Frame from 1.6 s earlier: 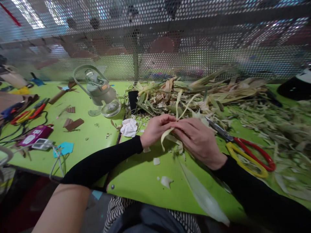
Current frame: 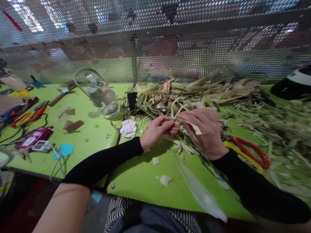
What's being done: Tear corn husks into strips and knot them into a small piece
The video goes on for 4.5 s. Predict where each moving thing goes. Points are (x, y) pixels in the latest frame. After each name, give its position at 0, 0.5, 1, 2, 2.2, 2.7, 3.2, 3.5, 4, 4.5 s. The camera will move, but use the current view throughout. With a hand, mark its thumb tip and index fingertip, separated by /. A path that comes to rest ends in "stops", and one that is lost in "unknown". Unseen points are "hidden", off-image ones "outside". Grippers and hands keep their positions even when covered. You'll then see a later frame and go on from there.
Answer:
left hand: (176, 120)/(173, 121) (176, 120)/(171, 121) (173, 121)/(171, 119) (174, 121)/(173, 120) (177, 120)/(173, 120) (179, 123)/(176, 123) (182, 125)/(177, 122) (181, 124)/(176, 122) (179, 123)/(172, 121) (174, 122)/(172, 122)
right hand: (181, 120)/(174, 117) (180, 116)/(178, 125) unknown

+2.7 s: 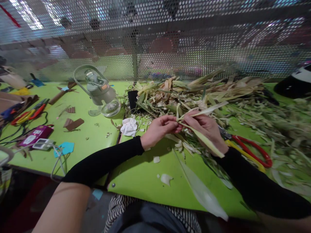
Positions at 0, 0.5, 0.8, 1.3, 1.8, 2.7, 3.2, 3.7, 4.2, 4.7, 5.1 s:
left hand: (181, 121)/(178, 121) (183, 123)/(178, 120) (183, 123)/(177, 121) (181, 122)/(173, 120) (175, 120)/(173, 121) (176, 119)/(171, 120) (179, 123)/(173, 122) (181, 126)/(174, 125) (181, 130)/(178, 127) (186, 130)/(182, 131) (176, 118)/(176, 123)
right hand: (181, 115)/(182, 121) (181, 119)/(181, 125) (180, 119)/(180, 123) (182, 116)/(183, 119) (177, 117)/(179, 119) (179, 121)/(173, 121) (176, 118)/(180, 119) (177, 120)/(181, 115) (173, 121)/(175, 121) (175, 119)/(177, 113) (175, 119)/(177, 120)

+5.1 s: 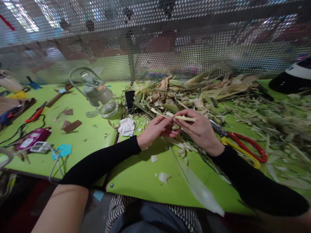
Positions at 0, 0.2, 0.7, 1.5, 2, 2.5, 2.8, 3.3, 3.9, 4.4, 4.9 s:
knotted corn husk strips: (173, 118) (172, 119) (172, 121) (179, 122) (181, 123) (181, 123) (178, 121) (175, 118) (174, 116) (172, 116) (170, 117)
left hand: (172, 117)/(172, 122) (170, 117)/(171, 121) (170, 119)/(172, 124) (173, 124)/(177, 122) (176, 124)/(178, 123) (177, 124)/(177, 124) (178, 125)/(178, 126) (171, 121)/(172, 118) (168, 117)/(174, 118) (175, 121)/(173, 118) (173, 119)/(172, 116)
right hand: (171, 117)/(174, 118) (172, 117)/(173, 117) (178, 117)/(168, 113) (183, 119)/(184, 124) (185, 119)/(186, 123) (185, 120)/(186, 125) (178, 123)/(174, 124) (175, 119)/(179, 121) (170, 123)/(170, 122) (171, 122)/(172, 124) (167, 128)/(170, 133)

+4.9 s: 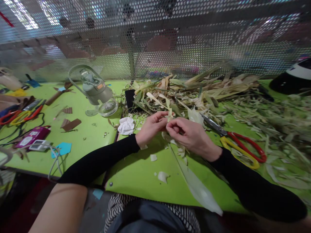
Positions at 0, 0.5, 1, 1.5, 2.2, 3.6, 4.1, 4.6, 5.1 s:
knotted corn husk strips: (170, 116) (164, 114) (177, 120) (169, 114) (168, 111) (175, 125) (179, 122) (175, 146) (176, 155)
left hand: (173, 118)/(172, 115) (168, 114)/(171, 110) (177, 124)/(181, 113) (172, 114)/(178, 114) (170, 112)/(166, 117) (173, 128)/(172, 128) (184, 124)/(174, 128) (172, 149)/(171, 149) (173, 158)/(171, 168)
right hand: (167, 128)/(169, 132) (161, 138)/(162, 142) (163, 136)/(166, 140) (163, 132)/(169, 137) (176, 118)/(181, 126) (176, 121)/(176, 125) (179, 119)/(180, 124) (166, 145)/(174, 142) (164, 149)/(179, 147)

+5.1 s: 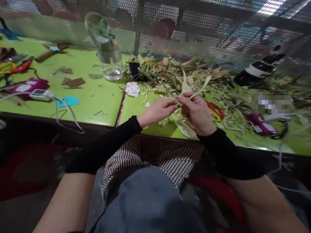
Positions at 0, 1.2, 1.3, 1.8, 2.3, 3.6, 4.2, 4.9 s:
knotted corn husk strips: (180, 102) (187, 97) (187, 98) (186, 99) (182, 98) (183, 101) (186, 104) (182, 99)
left hand: (177, 105)/(175, 112) (186, 102)/(183, 100) (185, 102)/(184, 101) (188, 102)/(183, 99) (181, 98)/(177, 96) (180, 103)/(181, 100) (180, 107)/(181, 107) (181, 101)/(179, 100)
right hand: (174, 95)/(182, 98) (186, 91)/(186, 95) (187, 91)/(186, 95) (188, 92)/(184, 96) (182, 97)/(183, 99) (182, 94)/(187, 96) (185, 92)/(188, 96) (183, 91)/(182, 99)

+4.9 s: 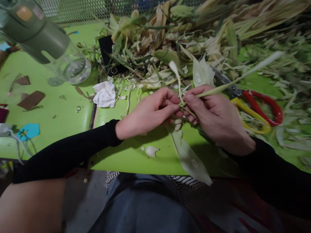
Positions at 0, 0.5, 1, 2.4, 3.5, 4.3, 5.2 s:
knotted corn husk strips: (183, 104) (183, 105) (182, 106) (188, 108) (185, 101) (186, 105) (184, 102)
left hand: (181, 105)/(177, 105) (182, 106)/(176, 109) (185, 112)/(177, 105) (203, 116)/(186, 125) (195, 100)/(177, 109) (193, 110)/(176, 109) (194, 110)/(174, 114)
right hand: (182, 93)/(184, 102) (184, 94)/(187, 110) (179, 96)/(187, 112) (178, 101)/(182, 107) (188, 103)/(195, 113) (182, 98)/(191, 108) (179, 106)/(185, 104)

